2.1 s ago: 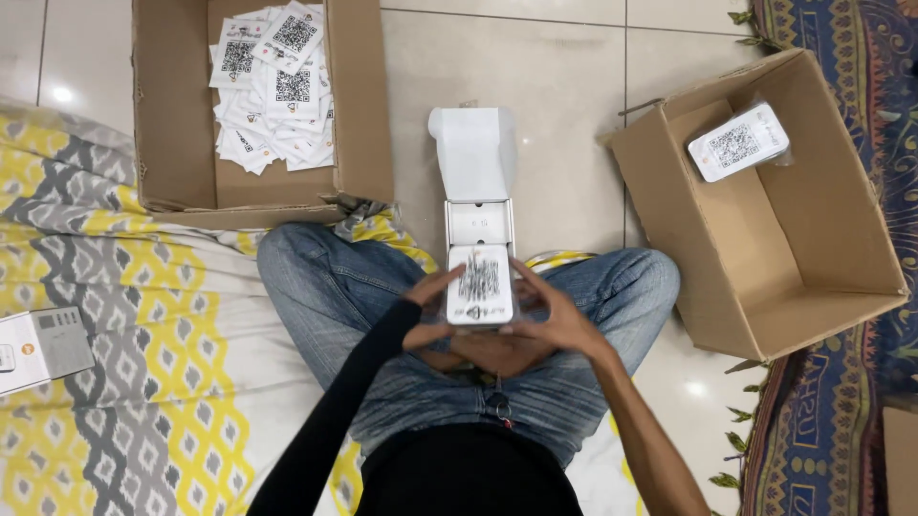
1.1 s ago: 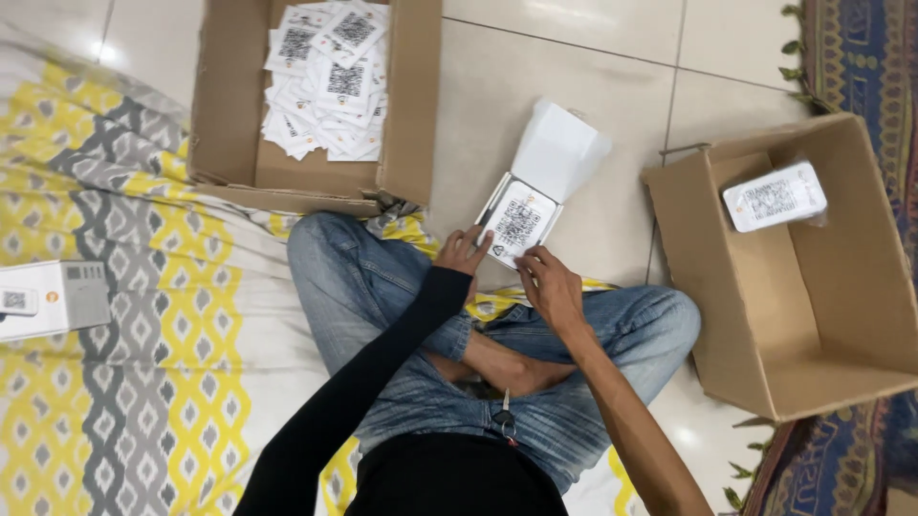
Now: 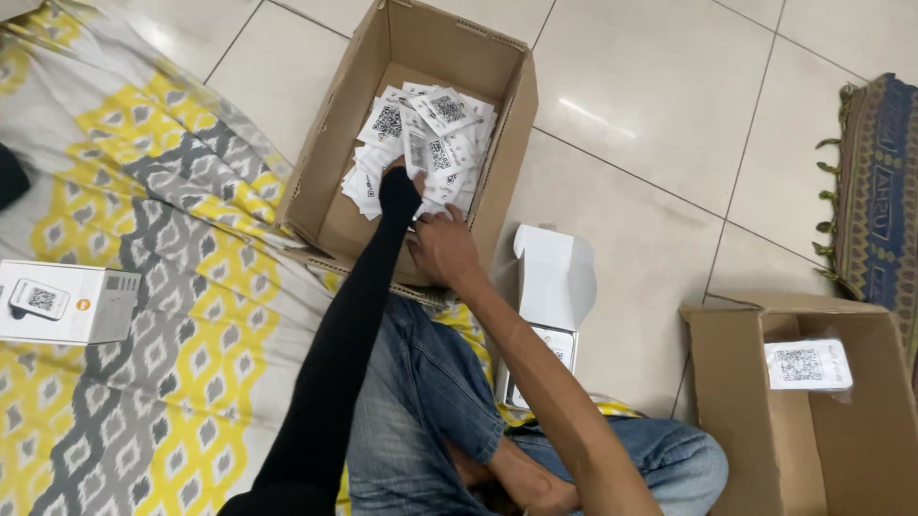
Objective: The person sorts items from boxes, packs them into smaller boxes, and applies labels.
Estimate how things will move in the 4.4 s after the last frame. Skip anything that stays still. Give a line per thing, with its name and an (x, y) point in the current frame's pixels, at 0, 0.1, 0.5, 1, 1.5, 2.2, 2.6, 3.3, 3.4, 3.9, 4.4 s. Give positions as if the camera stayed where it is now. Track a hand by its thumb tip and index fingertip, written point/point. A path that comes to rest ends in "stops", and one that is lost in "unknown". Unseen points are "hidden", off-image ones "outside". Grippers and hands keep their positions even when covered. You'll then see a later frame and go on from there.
small white product box: (545, 327) (545, 327) (545, 327) (545, 327) (576, 366) (573, 382) (576, 393) (568, 355) (562, 353) (561, 353) (579, 301)
QR-code paper card: (429, 153) (404, 139) (510, 394) (544, 363) (556, 388) hidden hidden hidden hidden hidden hidden
left hand: (433, 180)/(414, 151) (415, 159)/(415, 161) (494, 366)/(493, 365) (527, 332)/(498, 311) (541, 361)/(546, 312) (550, 381)/(554, 326) (550, 407)/(560, 342) (518, 343)/(553, 330) (505, 349)/(547, 337) (518, 387)/(522, 347) (533, 324)/(567, 287)
right hand: (416, 249)/(424, 238) (416, 231)/(417, 217) (538, 375)/(534, 373) (572, 338)/(600, 321) (598, 374)/(613, 329) (570, 410)/(610, 347) (571, 428)/(613, 362) (603, 401)/(601, 354) (621, 407)/(604, 359) (575, 408)/(590, 381) (582, 347)/(586, 331)

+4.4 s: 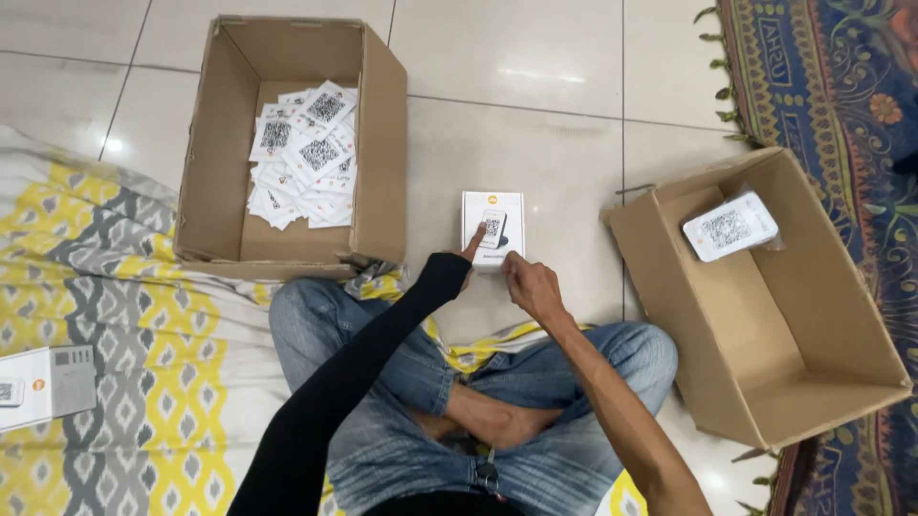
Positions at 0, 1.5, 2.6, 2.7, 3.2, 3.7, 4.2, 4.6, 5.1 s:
small white product box: (43, 386) (43, 386) (492, 297) (489, 287) (493, 278) (508, 288) (509, 266) (509, 252) (513, 265)
left hand: (466, 266)/(481, 222) (34, 399)/(59, 390) (474, 315)/(453, 285) (472, 305)/(448, 281) (474, 295)/(457, 271) (467, 341)/(492, 294) (509, 328)/(515, 296) (497, 201)/(492, 178) (499, 288)/(511, 274)
right hand: (507, 271)/(507, 256) (228, 399)/(222, 371) (509, 326)/(504, 319) (508, 323)/(501, 317) (503, 333)/(505, 321) (508, 342)/(513, 324) (499, 330)/(503, 312) (506, 319)/(501, 283) (501, 345)/(497, 312)

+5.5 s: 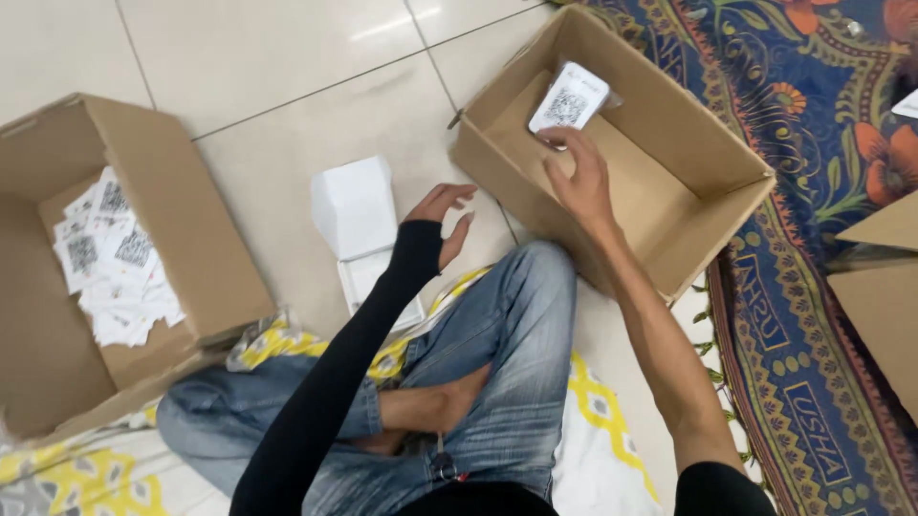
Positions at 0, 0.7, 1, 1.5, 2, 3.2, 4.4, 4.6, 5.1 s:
small white product box: (370, 258) (370, 258) (370, 258) (370, 258) (370, 258) (370, 258) (370, 258) (358, 208) (355, 241)
white QR-code device in plastic wrap: (568, 103) (550, 177) (560, 196) (381, 291) (370, 251) (296, 262) hidden hidden hidden
QR-code paper card: (133, 249) (133, 249) (133, 249) (133, 249) (133, 249) (124, 236) (358, 251) stops
left hand: (467, 219)/(472, 191) (509, 198)/(511, 157) (467, 308)/(433, 241) (370, 337)/(347, 288) (353, 287)/(354, 258) (117, 261)/(105, 262) (295, 182)/(280, 172) (305, 154)/(306, 158) (332, 248)/(325, 201)
right hand: (540, 158)/(540, 137) (567, 171)/(572, 177) (590, 208)/(587, 200) (408, 313)/(411, 310) (394, 280)/(405, 210) (119, 298)/(100, 295) (376, 248)/(395, 221) (377, 184)/(398, 169) (388, 240)/(374, 198)

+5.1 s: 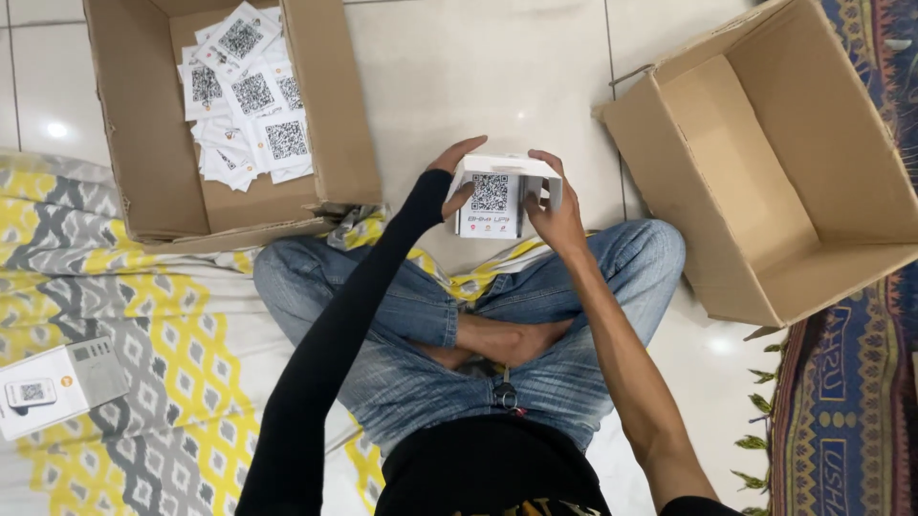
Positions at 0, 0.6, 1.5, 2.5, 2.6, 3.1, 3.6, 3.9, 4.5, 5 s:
small white product box: (498, 189) (493, 216) (488, 187) hidden hidden hidden hidden hidden hidden hidden
small white product box: (60, 386) (60, 386) (60, 386) (54, 387) (72, 374) (255, 442) (396, 302) (494, 224) (511, 204) (525, 185)
left hand: (472, 189)/(483, 141) (462, 249)/(479, 195) (468, 237)/(474, 184) (19, 385)/outside outside (220, 453)/(195, 437) (360, 362)/(326, 300) (466, 239)/(465, 238) (499, 231)/(502, 222) (493, 73)/(501, 34)
right hand: (530, 197)/(533, 152) (532, 251)/(516, 193) (518, 237)/(516, 213) (202, 401)/(181, 402) (207, 405)/(188, 398) (248, 459)/(208, 397) (428, 290)/(422, 272) (518, 223)/(529, 202) (556, 262)/(552, 248) (520, 255)/(511, 225)

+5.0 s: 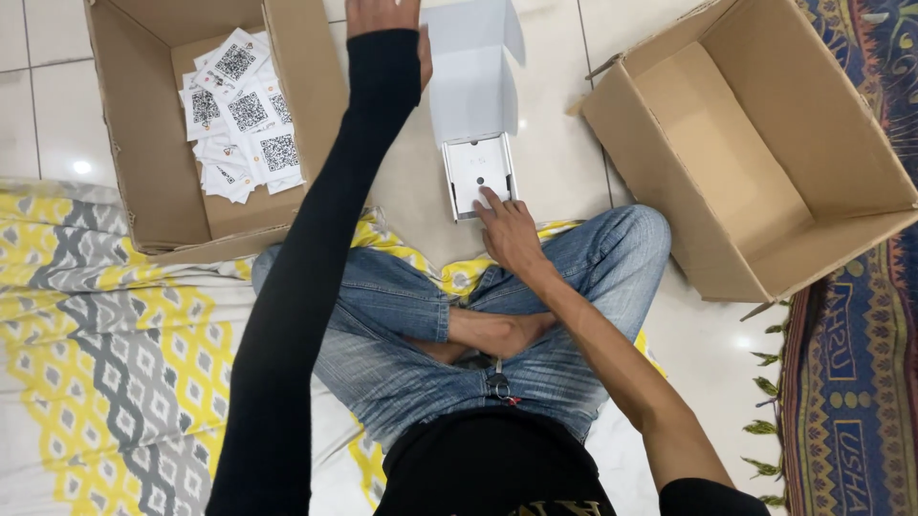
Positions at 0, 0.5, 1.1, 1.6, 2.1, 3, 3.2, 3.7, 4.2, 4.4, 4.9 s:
small white product box: (478, 158) (468, 147) (463, 148) (469, 158) (469, 162) (444, 167) stops
cardboard carton full of QR-code devices: hidden outside outside outside outside outside outside outside outside (853, 337) (714, 104)
left hand: (429, 47)/(432, 7) (482, 234)/(489, 207) (463, 208)/(483, 150) (476, 218)/(491, 173) (467, 205)/(474, 197) (628, 234)/(647, 213) (686, 294)/(711, 279) (672, 332)/(697, 324) (657, 335)/(685, 326) (658, 306)/(675, 281) (735, 152)/(764, 109)
right hand: (488, 233)/(477, 203) (830, 273)/(845, 268) (481, 229)/(480, 209) (484, 247)/(484, 220) (493, 241)/(486, 219) outside outside outside (834, 359)/(837, 360) (744, 306)/(747, 297) (614, 147)/(619, 124)

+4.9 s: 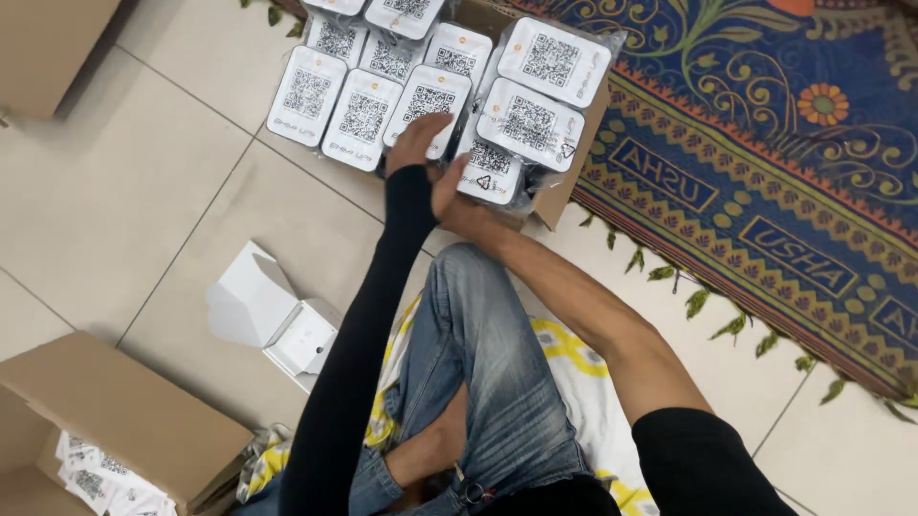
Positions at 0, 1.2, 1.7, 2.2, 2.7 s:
white QR-code device in plastic wrap: (529, 123) (524, 242) (295, 366) (264, 372) (259, 414)
left hand: (463, 160)/(447, 117) (478, 282)/(449, 209) (336, 393)/(261, 350) (315, 400)/(262, 366) (216, 428)/(177, 410)
right hand: (401, 209)/(390, 187) (527, 271)/(529, 218) (321, 366)/(308, 325) (310, 362)/(288, 334) (207, 411)/(190, 401)

